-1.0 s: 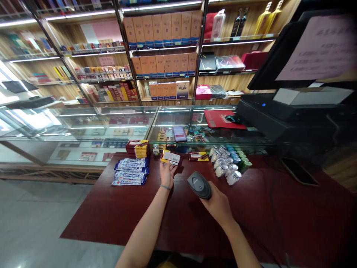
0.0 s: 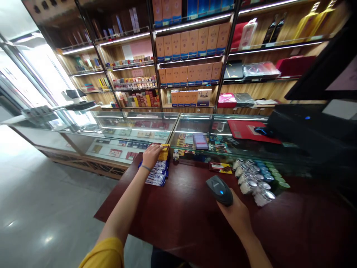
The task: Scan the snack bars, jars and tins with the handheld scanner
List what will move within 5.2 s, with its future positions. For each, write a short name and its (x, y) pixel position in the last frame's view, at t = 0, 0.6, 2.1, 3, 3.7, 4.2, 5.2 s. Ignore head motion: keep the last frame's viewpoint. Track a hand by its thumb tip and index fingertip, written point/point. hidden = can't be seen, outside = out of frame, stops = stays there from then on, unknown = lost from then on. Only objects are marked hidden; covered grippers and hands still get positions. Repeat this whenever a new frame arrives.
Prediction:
dark grey handheld barcode scanner: (220, 191) (219, 189) (263, 203) (227, 201) (229, 198) (221, 195) (230, 199)
red and yellow snack bar: (221, 167) (221, 167) (216, 163) (193, 166) (198, 166) (162, 145) (161, 145)
left hand: (162, 152)/(165, 148) (165, 153)/(167, 147) (213, 165)/(214, 163) (196, 170)/(192, 167) (199, 168)/(195, 167) (162, 152)/(163, 147) (168, 153)/(168, 147)
right hand: (219, 198)/(221, 194) (220, 197)/(221, 190) (264, 211)/(263, 203) (232, 211)/(231, 200) (232, 206)/(231, 196) (222, 201)/(224, 194) (233, 209)/(233, 197)

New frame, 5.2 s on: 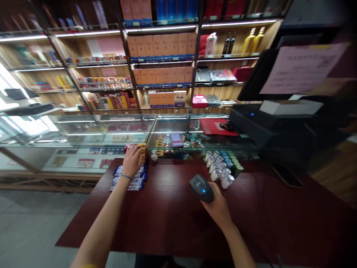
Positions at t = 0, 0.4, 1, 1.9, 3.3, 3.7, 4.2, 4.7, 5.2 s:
dark grey handheld barcode scanner: (201, 188) (231, 196) (247, 198) (193, 196) (196, 197) (194, 197) (203, 198) (241, 201) (248, 202)
small clear jar with silver lid: hidden (217, 175) (216, 175) (166, 171) (154, 158) stops
left hand: (144, 155)/(145, 148) (198, 173)/(192, 162) (217, 180)/(217, 171) (163, 169)/(166, 163) (158, 162)/(153, 156) (159, 162)/(153, 155) (165, 164)/(159, 158) (208, 175)/(202, 164) (217, 174)/(216, 164)
right hand: (204, 196)/(204, 186) (232, 202)/(232, 194) (248, 206)/(249, 197) (197, 203)/(196, 194) (200, 203)/(197, 194) (199, 203)/(196, 194) (209, 204)/(206, 194) (242, 208)/(243, 198) (250, 210)/(250, 200)

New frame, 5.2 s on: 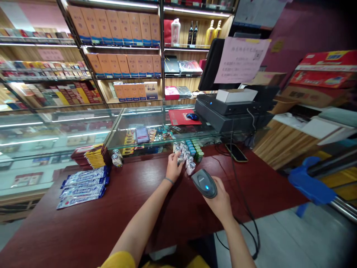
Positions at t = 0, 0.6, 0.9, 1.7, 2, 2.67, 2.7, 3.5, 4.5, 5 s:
dark grey handheld barcode scanner: (204, 183) (188, 184) (166, 192) (160, 198) (161, 197) (161, 195) (161, 195) (173, 187) (202, 178) (183, 175)
small clear jar with silver lid: (180, 158) (153, 166) (137, 171) (135, 168) (114, 167) stops
small clear jar with silver lid: hidden hidden hidden hidden hidden hidden hidden (173, 154) (178, 152) (155, 160)
left hand: (183, 163)/(181, 153) (151, 167)/(150, 157) (134, 172)/(135, 161) (133, 168)/(131, 160) (119, 168)/(112, 162) (119, 169)/(111, 162) (119, 169)/(110, 162) (138, 168)/(133, 160) (180, 158)/(179, 149) (158, 162)/(153, 153)
right hand: (206, 190)/(206, 181) (190, 190)/(189, 181) (172, 197)/(168, 187) (168, 201)/(162, 192) (168, 200)/(163, 192) (167, 199)/(163, 191) (167, 199)/(163, 190) (179, 193)/(176, 183) (203, 184)/(204, 176) (184, 182)/(186, 172)

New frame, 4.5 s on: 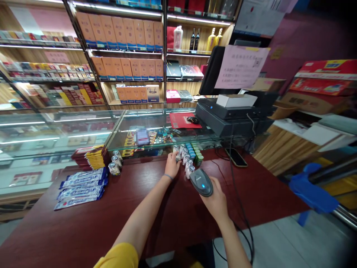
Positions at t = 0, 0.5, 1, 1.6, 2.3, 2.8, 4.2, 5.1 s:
dark grey handheld barcode scanner: (201, 182) (183, 179) (157, 176) (155, 184) (159, 182) (159, 182) (200, 161) (168, 172)
small clear jar with silver lid: (177, 156) (155, 163) (135, 171) (135, 171) (113, 177) stops
small clear jar with silver lid: hidden (176, 151) (176, 151) (176, 151) (176, 151) (176, 151) (178, 150) (139, 170)
left hand: (180, 161)/(179, 152) (158, 165)/(153, 156) (135, 172)/(133, 164) (135, 173)/(131, 164) (116, 180)/(109, 172) (115, 179)/(106, 171) (178, 156)/(179, 148) (135, 171)/(135, 162)
right hand: (202, 188)/(204, 180) (184, 186)/(186, 176) (161, 183)/(161, 176) (162, 190)/(160, 181) (164, 187)/(163, 179) (165, 187)/(163, 178) (200, 168)/(204, 163) (169, 178)/(172, 172)

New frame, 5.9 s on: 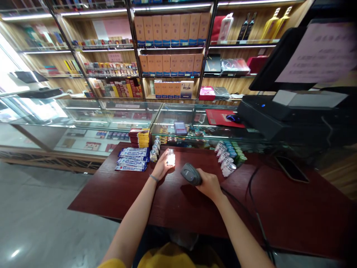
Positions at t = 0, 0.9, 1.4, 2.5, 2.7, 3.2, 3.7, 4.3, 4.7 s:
dark grey handheld barcode scanner: (191, 174) (192, 173) (192, 172) (247, 188) (251, 188) (237, 186) (195, 175) (194, 177) (194, 166)
small clear jar with silver lid: (171, 158) (155, 156) (151, 161) stops
small pink jar with silver lid: (229, 170) (229, 170) (229, 170) (230, 170) (230, 170) (213, 168) (177, 160) (176, 160) (169, 151)
left hand: (170, 156)/(169, 149) (160, 159)/(153, 149) (155, 165)/(150, 158) (230, 178)/(230, 163) (232, 179)/(235, 166) (216, 172)/(211, 159) (175, 156)/(175, 150) (176, 158)/(172, 150) (172, 153)/(168, 147)
right hand: (197, 180)/(195, 174) (197, 179)/(196, 171) (197, 178)/(197, 173) (253, 197)/(253, 190) (257, 197)/(256, 190) (242, 194)/(241, 186) (201, 181)/(199, 172) (200, 182)/(198, 174) (199, 173)/(199, 167)

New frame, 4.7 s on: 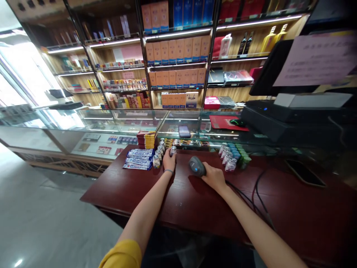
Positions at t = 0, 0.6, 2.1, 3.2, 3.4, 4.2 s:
dark grey handheld barcode scanner: (197, 166) (195, 165) (255, 190) (210, 170) (201, 167) (198, 174)
small pink jar with silver lid: (231, 165) (231, 165) (231, 164) (184, 159) (180, 158) (180, 158)
left hand: (176, 153)/(172, 148) (174, 146)/(170, 142) (235, 173)/(233, 158) (184, 159)/(182, 150) (179, 157)/(176, 149) (178, 158)/(177, 150)
right hand: (203, 172)/(202, 166) (202, 169)/(200, 163) (263, 199)/(262, 191) (216, 177)/(216, 171) (206, 173)/(206, 166) (204, 179)/(202, 171)

